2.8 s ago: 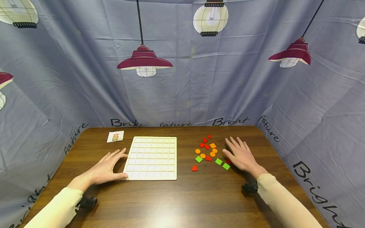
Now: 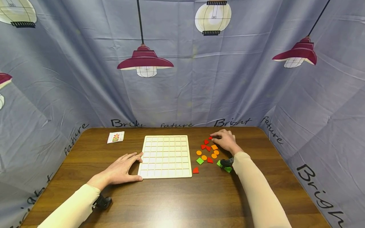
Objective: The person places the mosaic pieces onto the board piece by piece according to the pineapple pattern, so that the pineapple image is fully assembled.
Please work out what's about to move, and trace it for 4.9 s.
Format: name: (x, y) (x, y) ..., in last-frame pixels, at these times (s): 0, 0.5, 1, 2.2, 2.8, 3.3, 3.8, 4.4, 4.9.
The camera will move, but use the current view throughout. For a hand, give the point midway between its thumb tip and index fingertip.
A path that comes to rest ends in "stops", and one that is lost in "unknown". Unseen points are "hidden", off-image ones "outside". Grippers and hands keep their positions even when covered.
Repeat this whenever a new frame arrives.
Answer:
red triangle piece: (210, 137) (210, 138) (210, 139) (174, 141) (166, 144) stops
right hand: (215, 138) (216, 139) (215, 139) (179, 141) (171, 144) (170, 144) (170, 144) (180, 137) (206, 135)

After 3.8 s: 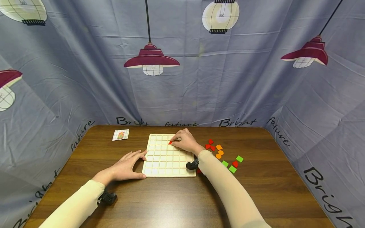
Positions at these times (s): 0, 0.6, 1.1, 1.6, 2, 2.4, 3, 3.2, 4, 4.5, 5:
right hand: (174, 143) (185, 137) (211, 135) (231, 142) (231, 147) (229, 147) (225, 147) stops

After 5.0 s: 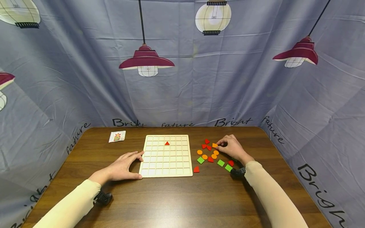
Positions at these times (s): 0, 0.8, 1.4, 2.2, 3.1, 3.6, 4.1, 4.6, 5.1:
orange square piece: (215, 146) (185, 143) (171, 146) (167, 148) stops
right hand: (220, 147) (190, 144) (176, 147) (171, 148) (171, 148) (181, 141) (202, 136) (215, 138) (216, 147)

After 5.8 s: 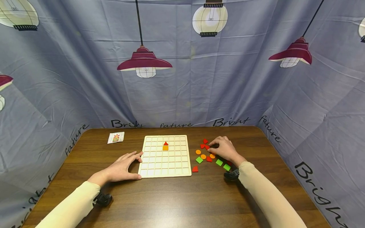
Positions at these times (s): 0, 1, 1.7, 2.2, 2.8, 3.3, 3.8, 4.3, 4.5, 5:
red quarter-circle piece: (207, 148) (213, 145) (212, 146) (213, 146) (217, 146) (218, 147) (216, 145) (188, 144) (179, 146) (172, 147)
right hand: (212, 149) (217, 144) (217, 147) (215, 146) (221, 147) (222, 147) (220, 146) (192, 146) (183, 148) (175, 148)

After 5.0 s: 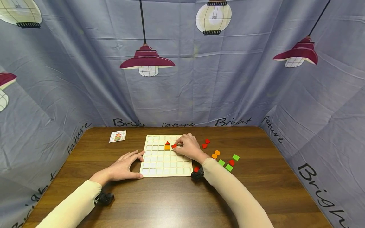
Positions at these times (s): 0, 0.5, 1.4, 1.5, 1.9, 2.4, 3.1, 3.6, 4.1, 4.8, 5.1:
right hand: (177, 148) (177, 148) (178, 147) (179, 145) (198, 140) (214, 140) (212, 142) (214, 141) stops

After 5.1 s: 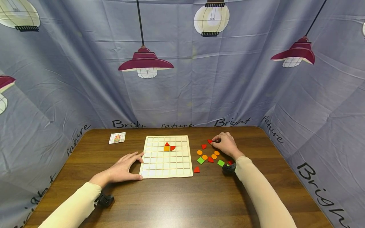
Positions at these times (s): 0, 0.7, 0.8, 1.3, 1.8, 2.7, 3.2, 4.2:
red quarter-circle piece: (210, 141) (182, 142) (177, 143) (163, 147) stops
right hand: (215, 143) (187, 144) (182, 145) (168, 149) (165, 150) (165, 149) (177, 139) (213, 146)

